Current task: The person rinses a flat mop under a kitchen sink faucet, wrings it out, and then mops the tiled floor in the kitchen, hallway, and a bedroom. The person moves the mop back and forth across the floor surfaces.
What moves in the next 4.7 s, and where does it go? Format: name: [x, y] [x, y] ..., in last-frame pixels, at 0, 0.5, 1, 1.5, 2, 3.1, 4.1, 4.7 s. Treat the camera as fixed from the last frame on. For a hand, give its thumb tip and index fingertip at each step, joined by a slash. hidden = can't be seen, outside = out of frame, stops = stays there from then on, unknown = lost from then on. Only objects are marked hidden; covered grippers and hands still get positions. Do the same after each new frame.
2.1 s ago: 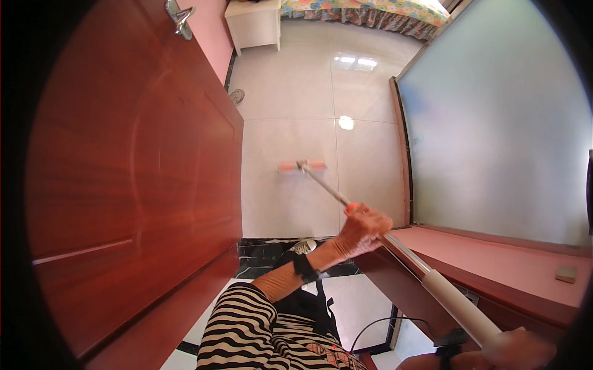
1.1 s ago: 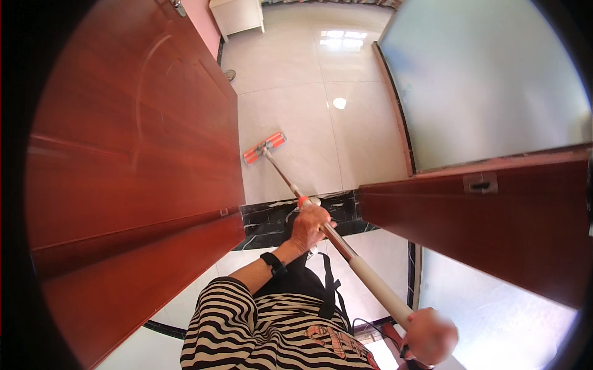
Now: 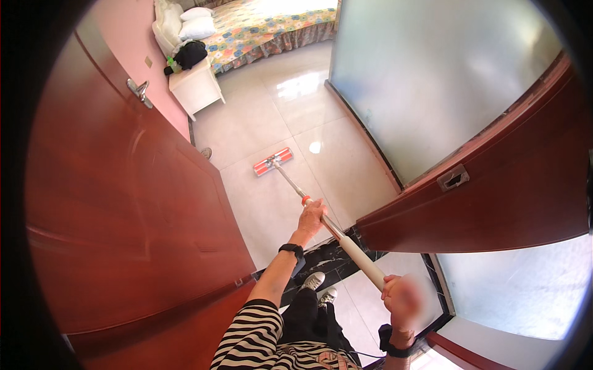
flat mop with orange head and silver-white handle: [307, 200] [381, 265] [348, 195] [266, 88] [279, 50] [232, 28] [245, 28] [271, 22]
left hand: [330, 219]/[325, 215] [401, 284]/[402, 277] [389, 226]/[378, 219] [319, 122]/[308, 116] [316, 84]/[310, 78] [246, 46]/[242, 44] [261, 45]/[257, 44] [293, 37]/[287, 37]
right hand: [387, 302]/[405, 278] [513, 360]/[538, 332] [515, 326]/[541, 301] [396, 38]/[400, 8] outside [241, 18]/[243, 15] [261, 14]/[260, 12] outside

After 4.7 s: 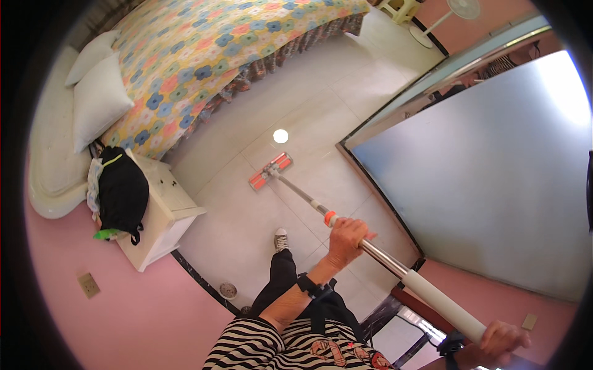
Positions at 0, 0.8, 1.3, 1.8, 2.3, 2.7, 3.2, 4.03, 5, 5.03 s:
flat mop with orange head and silver-white handle: [331, 218] [371, 205] [415, 284] [424, 293] [390, 131] [371, 89] [365, 152] [379, 283] [277, 338] [271, 339]
left hand: [374, 233]/[362, 232] [385, 226]/[380, 221] [424, 296]/[420, 292] [436, 298]/[428, 293] [401, 162]/[392, 157] [376, 126]/[371, 118] [385, 189]/[377, 182] [405, 269]/[400, 268] [315, 304]/[306, 305] [308, 304]/[299, 305]
right hand: [500, 356]/[528, 331] [454, 322]/[472, 308] outside/[505, 355] outside [475, 274]/[489, 266] [389, 159]/[407, 159] [492, 263]/[503, 243] [501, 344]/[519, 332] outside outside

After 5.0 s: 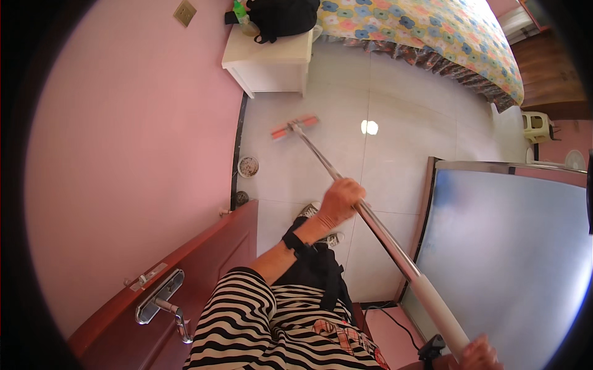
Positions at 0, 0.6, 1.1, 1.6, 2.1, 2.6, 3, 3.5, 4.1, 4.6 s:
flat mop with orange head and silver-white handle: [338, 179] [286, 188] [261, 209] [265, 220] [325, 331] [315, 317] [260, 208] [283, 246] [329, 323] [340, 352]
left hand: [366, 203]/[359, 196] [305, 188]/[299, 180] [286, 196]/[276, 192] [289, 214]/[283, 210] [341, 317]/[340, 316] [335, 298]/[336, 297] [289, 203]/[282, 200] [310, 237]/[302, 236] [344, 311]/[342, 311] [349, 345]/[349, 346]
right hand: outside [327, 342]/[337, 339] [256, 349]/[267, 349] [270, 349]/[270, 349] outside outside [282, 332]/[292, 335] [320, 367]/[324, 368] outside outside

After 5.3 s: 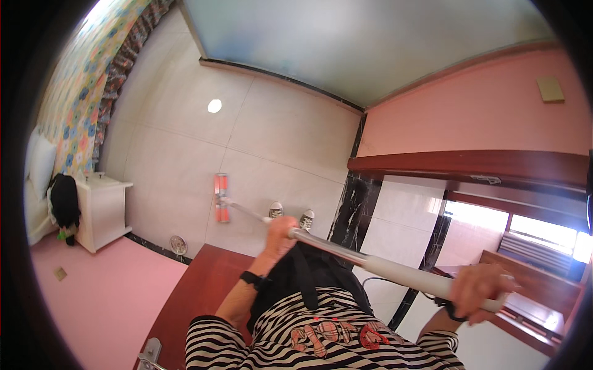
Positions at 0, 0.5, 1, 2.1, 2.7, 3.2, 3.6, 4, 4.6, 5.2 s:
flat mop with orange head and silver-white handle: [296, 233] [332, 208] [385, 227] [415, 212] [413, 177] [412, 217] [400, 203] [392, 205] [436, 242] [446, 269]
left hand: [301, 232]/[295, 229] [318, 205]/[318, 201] [356, 222]/[356, 217] [404, 225]/[406, 223] [397, 192]/[400, 188] [405, 236]/[406, 230] [409, 214]/[406, 208] [382, 192]/[380, 191] [434, 228]/[435, 225] [450, 246]/[449, 245]
right hand: [464, 322]/[482, 292] [478, 312]/[491, 293] [483, 300]/[495, 282] [495, 318]/[504, 308] [467, 301]/[481, 288] [510, 316]/[522, 303] [531, 299]/[543, 281] [492, 266]/[500, 246] [536, 256]/[540, 245] [548, 286]/[557, 271]

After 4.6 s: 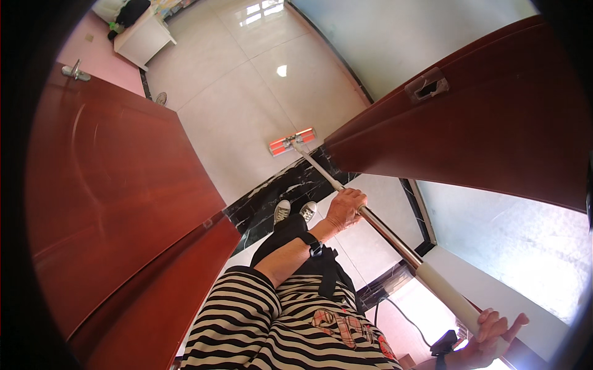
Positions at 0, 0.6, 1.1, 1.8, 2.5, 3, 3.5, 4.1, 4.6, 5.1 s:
flat mop with orange head and silver-white handle: [341, 190] [326, 226] [209, 161] [302, 277] [212, 204] [197, 153] [270, 255] [261, 207] [289, 146] [351, 240]
left hand: [362, 210]/[363, 202] [366, 238]/[364, 229] [244, 156]/[241, 155] [329, 248]/[322, 247] [262, 183]/[250, 183] [236, 159]/[228, 155] [317, 246]/[308, 246] [299, 197]/[290, 200] [298, 157]/[292, 149] [352, 244]/[349, 239]

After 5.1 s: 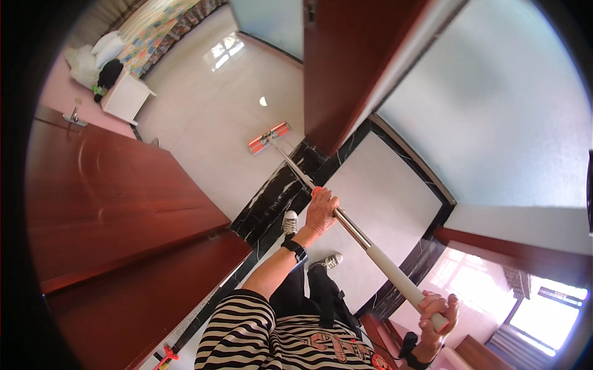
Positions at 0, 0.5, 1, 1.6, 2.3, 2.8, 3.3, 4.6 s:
flat mop with orange head and silver-white handle: [318, 191] [390, 284] [445, 231] [420, 166] [411, 166] [403, 238] [418, 253] [482, 259]
left hand: [340, 209]/[333, 204] [376, 269]/[373, 266] [423, 251]/[420, 242] [393, 198]/[390, 191] [389, 196]/[386, 187] [378, 252]/[373, 245] [398, 237]/[392, 233] [460, 279]/[463, 275]
right hand: [417, 325]/[454, 288] outside/[485, 361] outside [407, 305]/[427, 313] [369, 307]/[389, 319] outside outside [484, 364]/[491, 365]

